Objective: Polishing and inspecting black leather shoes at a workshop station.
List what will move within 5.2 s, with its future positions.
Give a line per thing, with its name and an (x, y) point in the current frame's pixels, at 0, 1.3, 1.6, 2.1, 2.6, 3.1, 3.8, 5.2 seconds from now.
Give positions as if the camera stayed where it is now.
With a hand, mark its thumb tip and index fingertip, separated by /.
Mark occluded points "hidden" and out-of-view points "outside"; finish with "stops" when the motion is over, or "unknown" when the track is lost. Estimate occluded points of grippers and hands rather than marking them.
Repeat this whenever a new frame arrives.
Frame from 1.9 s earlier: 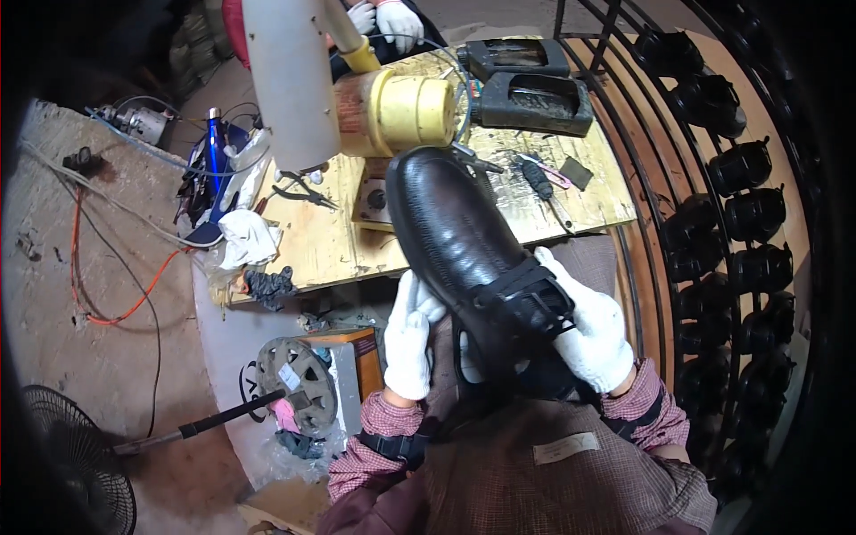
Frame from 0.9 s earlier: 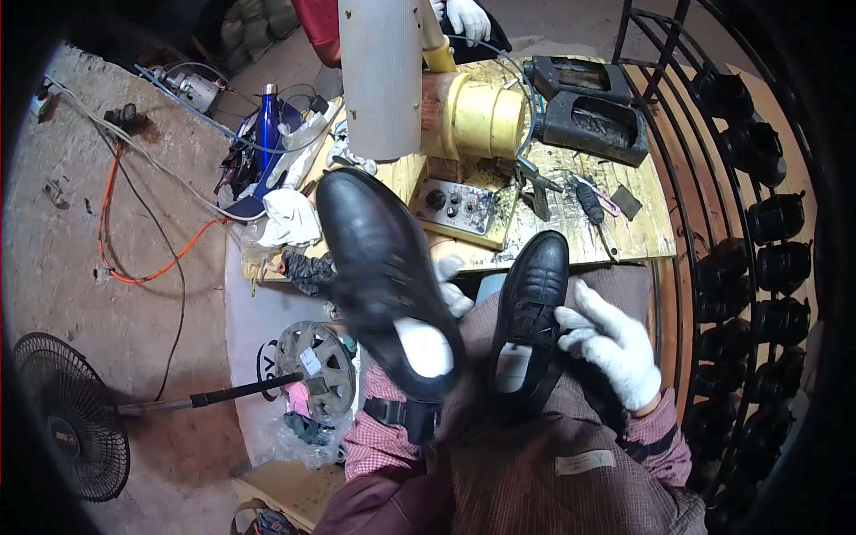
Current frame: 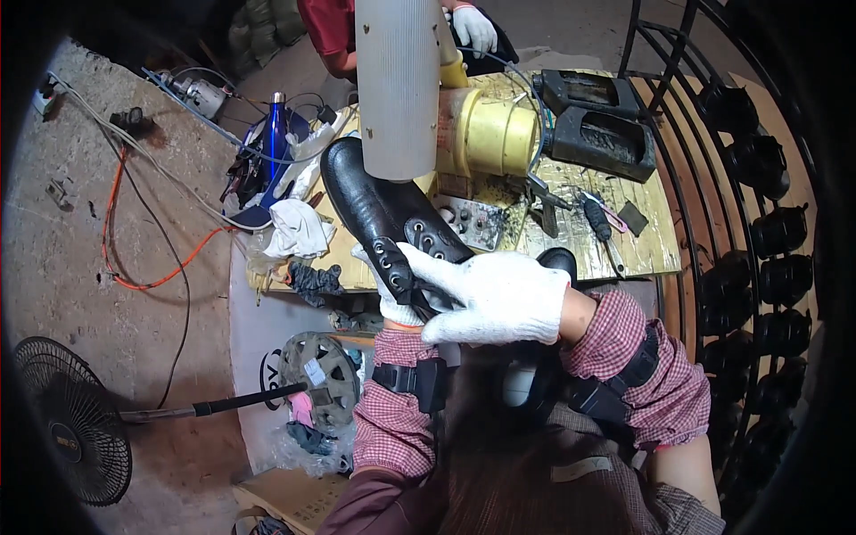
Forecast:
black leather lace-up shoe: (395, 230) (420, 239) (378, 249) (387, 236) (352, 221) (432, 337) (423, 321) (482, 348)
black leather lace-up shoe: (532, 350) (532, 350) (532, 350) (532, 350) (532, 350) (532, 350) (532, 350) (596, 366)
left hand: (366, 253)/(422, 227) (367, 226)/(405, 205) (317, 252)/(363, 211) (339, 237)/(379, 197) (372, 203)/(347, 185) (459, 346)/(475, 328) (436, 320)/(470, 312) (431, 335)/(484, 329)
right hand: (426, 333)/(418, 250) (608, 310)/(615, 251) (622, 337)/(630, 298) (615, 347)/(626, 302) (608, 348)/(615, 303) (600, 343)/(604, 294) (582, 354)/(606, 294) (632, 360)/(630, 329)

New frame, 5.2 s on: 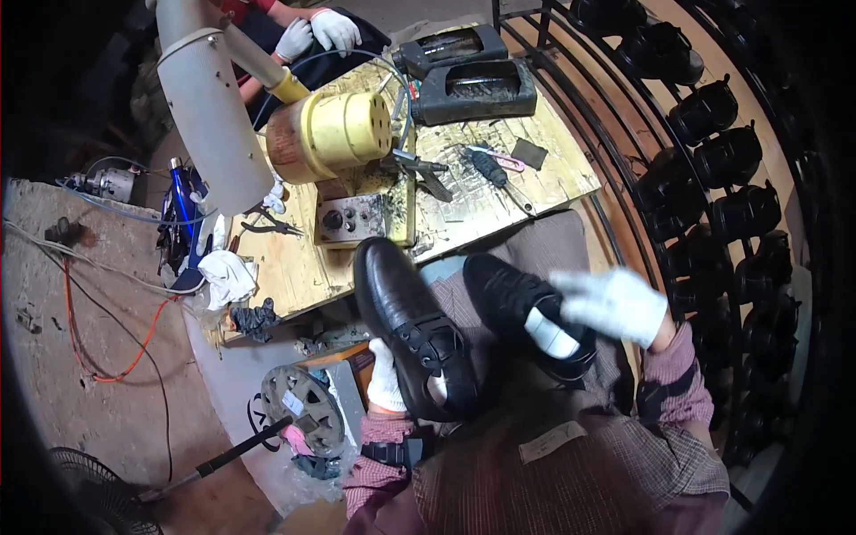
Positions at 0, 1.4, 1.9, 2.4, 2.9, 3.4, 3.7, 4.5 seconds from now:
black leather lace-up shoe: (417, 332) (416, 324) (410, 265) (539, 172) (628, 163) hidden hidden (639, 142)
black leather lace-up shoe: (528, 316) (522, 306) (537, 303) (517, 265) (606, 125) hidden hidden (612, 119)
black leather lace-up shoe: (609, 13) (609, 13) (609, 13) (609, 13) (609, 13) (609, 13) (604, 11) (418, 311)
black leather lace-up shoe: (658, 53) (658, 53) (658, 53) (658, 53) (658, 53) (658, 53) (671, 54) (505, 257)
left hand: (361, 335)/(415, 313) (370, 326)/(446, 307) (408, 300)/(436, 281) (513, 271)/(514, 252) (483, 283)/(479, 264) (486, 256)/(483, 245) (475, 271)/(476, 255) (359, 321)/(443, 284)
right hand: (569, 296)/(558, 265) (522, 221)/(523, 163) (595, 302)/(575, 279) (569, 265)/(562, 241) (617, 133)/(619, 135) (594, 110)/(605, 70) (576, 23)/(594, 9) (554, 405)/(535, 376)

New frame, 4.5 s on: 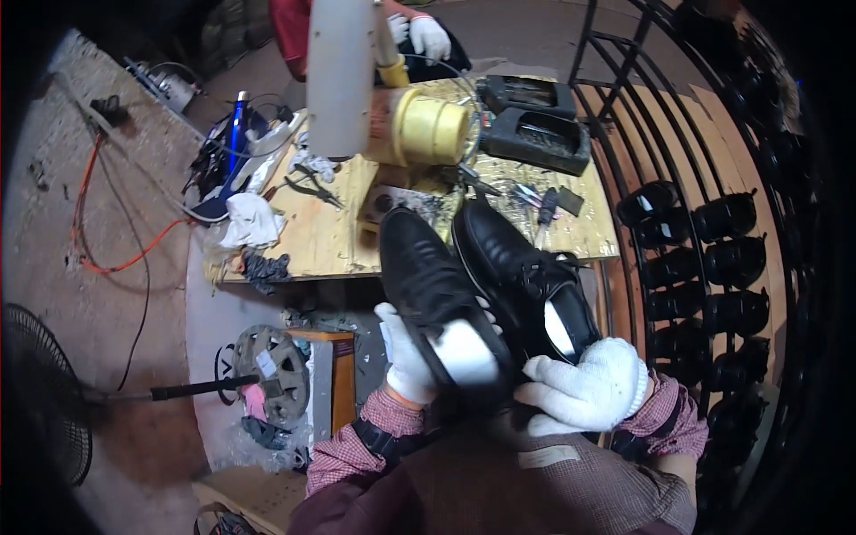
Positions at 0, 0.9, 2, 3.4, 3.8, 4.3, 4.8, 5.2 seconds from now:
black leather lace-up shoe: (441, 305) (347, 259) (347, 220) (370, 288) (406, 279) (384, 295) (446, 319) (487, 264)
black leather lace-up shoe: (528, 284) (507, 316) (503, 311) (506, 308) (506, 308) (506, 308) (543, 308) (425, 266)
left hand: (383, 299)/(468, 291) (315, 264)/(358, 235) (291, 247)/(347, 209) (308, 307)/(374, 270) (378, 285)/(409, 268) (342, 289)/(390, 267) (406, 308)/(452, 311) (378, 306)/(436, 283)
right hand: (538, 421)/(530, 389) (536, 368)/(539, 331) (528, 365)/(531, 332) (538, 349)/(570, 289) (424, 336)/(455, 261) (509, 321)/(530, 250) (584, 346)/(576, 319) (486, 342)/(484, 284)

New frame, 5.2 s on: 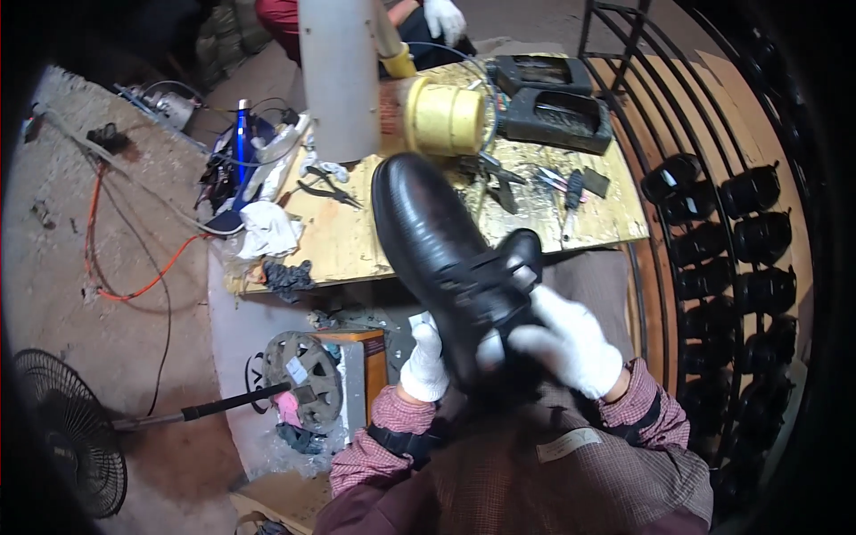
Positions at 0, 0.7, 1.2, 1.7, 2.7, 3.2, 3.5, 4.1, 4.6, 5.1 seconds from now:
black leather lace-up shoe: (519, 261) (515, 306) stops
black leather lace-up shoe: (455, 274) (343, 243) (390, 300) (369, 215) (457, 336) (466, 333) (462, 330) (451, 330) (454, 329) (456, 336)
black-bristled polish brush: (574, 194) (574, 194) (574, 194) (574, 194) (574, 198) (498, 272) (514, 247) (564, 153) (568, 108) (516, 259)
left hand: (407, 311)/(465, 279) (342, 243)/(388, 214) (366, 316)/(417, 282) (334, 249)/(377, 216) (394, 336)/(459, 317) (410, 343)/(452, 328) (419, 344)/(455, 328) (425, 334)/(473, 335) (415, 322)/(457, 316) (403, 330)/(462, 341)
right hand: (521, 341)/(515, 280) (588, 329)/(588, 289) (449, 381)/(413, 315) (543, 327)/(546, 268) (581, 214)/(595, 170) (519, 306)/(526, 239) (514, 296)/(519, 221) (577, 183)/(577, 117) (578, 123)/(581, 103) (535, 269)/(537, 223)

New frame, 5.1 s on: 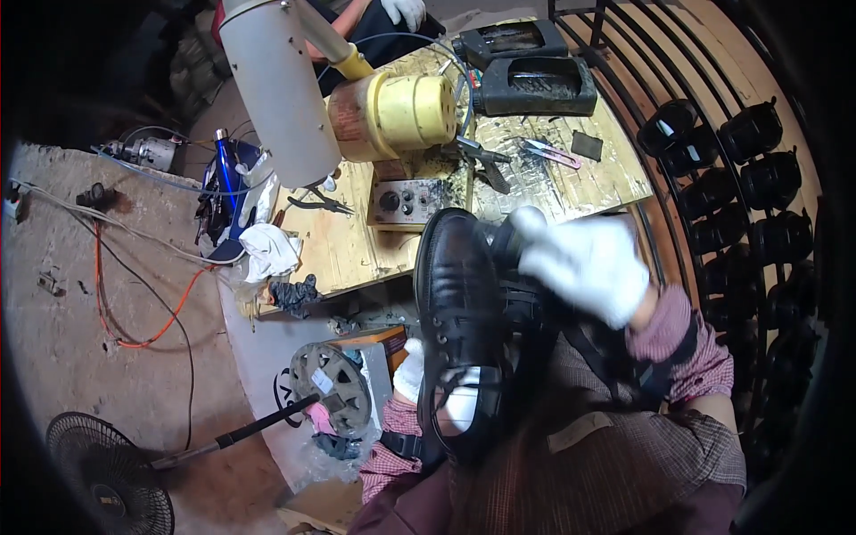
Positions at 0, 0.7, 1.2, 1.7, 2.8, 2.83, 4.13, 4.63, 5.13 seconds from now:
black leather lace-up shoe: (528, 301) (528, 301) (528, 301) (528, 301) (519, 290) (521, 293) (644, 42) (681, 48) (684, 47)
black leather lace-up shoe: (461, 332) (375, 247) (389, 285) (342, 263) (385, 296) (389, 296) (678, 96) (736, 82) (722, 90)
black leather lace-up shoe: (750, 131) (750, 131) (750, 131) (750, 131) (750, 131) (750, 131) (750, 131) (750, 131) (719, 157)
black leather lace-up shoe: (770, 179) (770, 179) (770, 179) (770, 179) (770, 179) (770, 179) (770, 179) (770, 179) (761, 202)
black-bristled polish brush: (511, 243) (538, 168) stops
left hand: (411, 331)/(474, 332) (338, 258)/(365, 233) (336, 306)/(397, 266) (322, 259)/(357, 224) (332, 306)/(365, 264) (339, 306)/(373, 265) (519, 262)/(519, 246) (494, 259)/(510, 258) (509, 288)/(516, 249)
right hand: (533, 252)/(528, 202) (610, 260)/(611, 221) (595, 284)/(591, 248) (593, 298)/(590, 261) (526, 343)/(566, 271) (524, 343)/(561, 275) (673, 44)/(684, 54) (695, 36)/(711, 59) (714, 172)/(720, 180)

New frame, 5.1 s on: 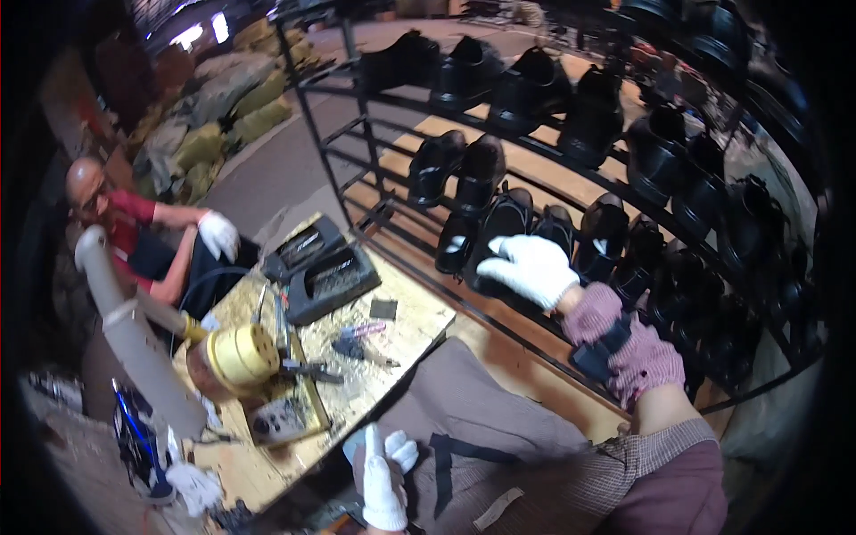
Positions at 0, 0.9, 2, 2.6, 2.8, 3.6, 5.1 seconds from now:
black leather lace-up shoe: (500, 234) (267, 464) (279, 466) (264, 463) (271, 452) (381, 484) (404, 475)
black leather lace-up shoe: (554, 234) (444, 436) (450, 446) (450, 446) (450, 446) (450, 446) (413, 426)
black-bristled polish brush: (357, 350) (357, 350) (357, 350) (357, 350) (351, 347) (355, 444) (354, 350)
left hand: (370, 451)/(370, 419) (246, 469)/(259, 439) (251, 505)/(267, 451) (233, 499)/(250, 444) (234, 478)/(251, 439) (328, 502)/(368, 462) (345, 471)/(368, 450)
right hand: (482, 266)/(497, 261) (470, 481)/(444, 456) (335, 514)/(284, 471) (315, 476)/(264, 440) (367, 372)/(345, 335) (377, 417)/(349, 400) (465, 407)/(433, 373)

